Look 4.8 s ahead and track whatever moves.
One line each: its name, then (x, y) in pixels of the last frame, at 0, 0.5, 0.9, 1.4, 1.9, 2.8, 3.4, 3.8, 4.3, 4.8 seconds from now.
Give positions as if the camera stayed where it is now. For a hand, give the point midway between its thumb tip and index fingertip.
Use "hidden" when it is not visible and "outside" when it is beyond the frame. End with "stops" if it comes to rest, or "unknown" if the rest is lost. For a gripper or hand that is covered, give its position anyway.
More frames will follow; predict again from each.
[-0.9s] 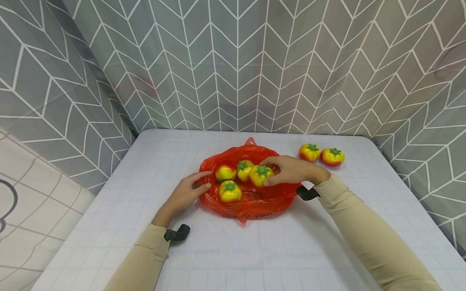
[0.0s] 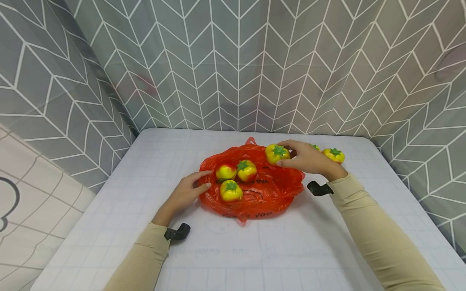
yellow-red toy tomato: (277, 154) (288, 153) (296, 154) (305, 154) (314, 156) (328, 166) (324, 168) (322, 168) stops
right hand: (276, 156) (287, 152) (296, 151) (305, 151) (314, 153) (330, 163) (326, 164) (325, 165) (323, 166) (321, 166)

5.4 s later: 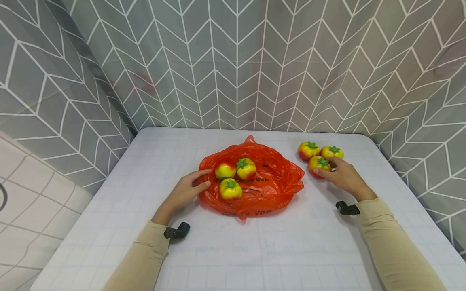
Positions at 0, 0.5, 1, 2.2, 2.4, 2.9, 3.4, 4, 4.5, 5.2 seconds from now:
right hand: (322, 165) (322, 164) (328, 161) (290, 152) (284, 154) (270, 158) (256, 164) (247, 164) (248, 170) (245, 170)

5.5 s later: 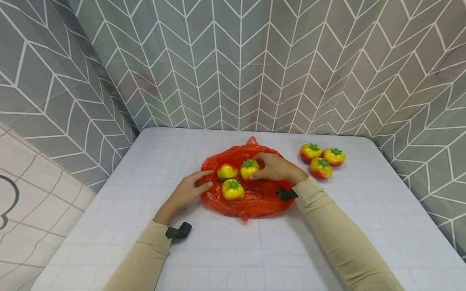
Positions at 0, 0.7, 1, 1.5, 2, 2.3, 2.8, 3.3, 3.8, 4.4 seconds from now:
yellow-red toy tomato: (250, 170) (255, 161) (258, 159) (262, 156) (270, 153) (278, 152) (289, 151) (300, 152) (311, 154) (328, 153)
right hand: (249, 169) (254, 159) (257, 157) (262, 155) (270, 152) (278, 150) (290, 148) (303, 148) (314, 150) (331, 149)

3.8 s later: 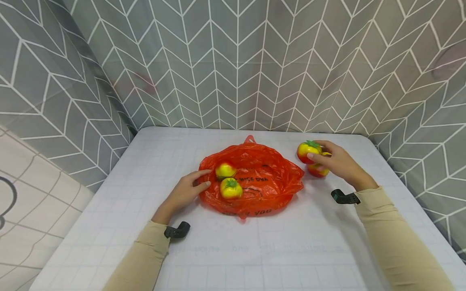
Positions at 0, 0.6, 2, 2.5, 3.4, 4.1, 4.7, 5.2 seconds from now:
yellow-red toy tomato: (309, 152) (325, 151) (347, 165) (344, 169) stops
right hand: (312, 148) (329, 147) (352, 162) (350, 166) stops

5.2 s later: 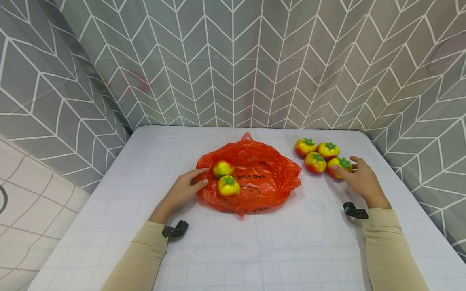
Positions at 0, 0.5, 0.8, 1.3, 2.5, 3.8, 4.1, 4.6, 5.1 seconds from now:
yellow-red toy tomato: (229, 187) (229, 187) (229, 187) (229, 187) (229, 187) (229, 187) (228, 187) (233, 183) (244, 167)
right hand: (345, 162) (351, 157) (345, 154) (313, 155) (258, 167) (223, 183) (222, 186) (228, 184) (240, 164)

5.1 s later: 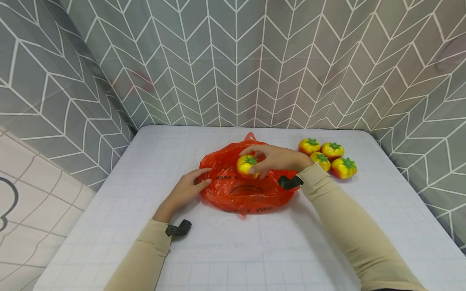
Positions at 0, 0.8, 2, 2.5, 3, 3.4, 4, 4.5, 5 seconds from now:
yellow-red toy tomato: (248, 167) (263, 154) (293, 149) (304, 153) (316, 158) (325, 163) (331, 177) (328, 181) (329, 182)
right hand: (243, 164) (259, 148) (294, 142) (306, 147) (319, 150) (330, 156) (334, 170) (331, 176) (330, 178)

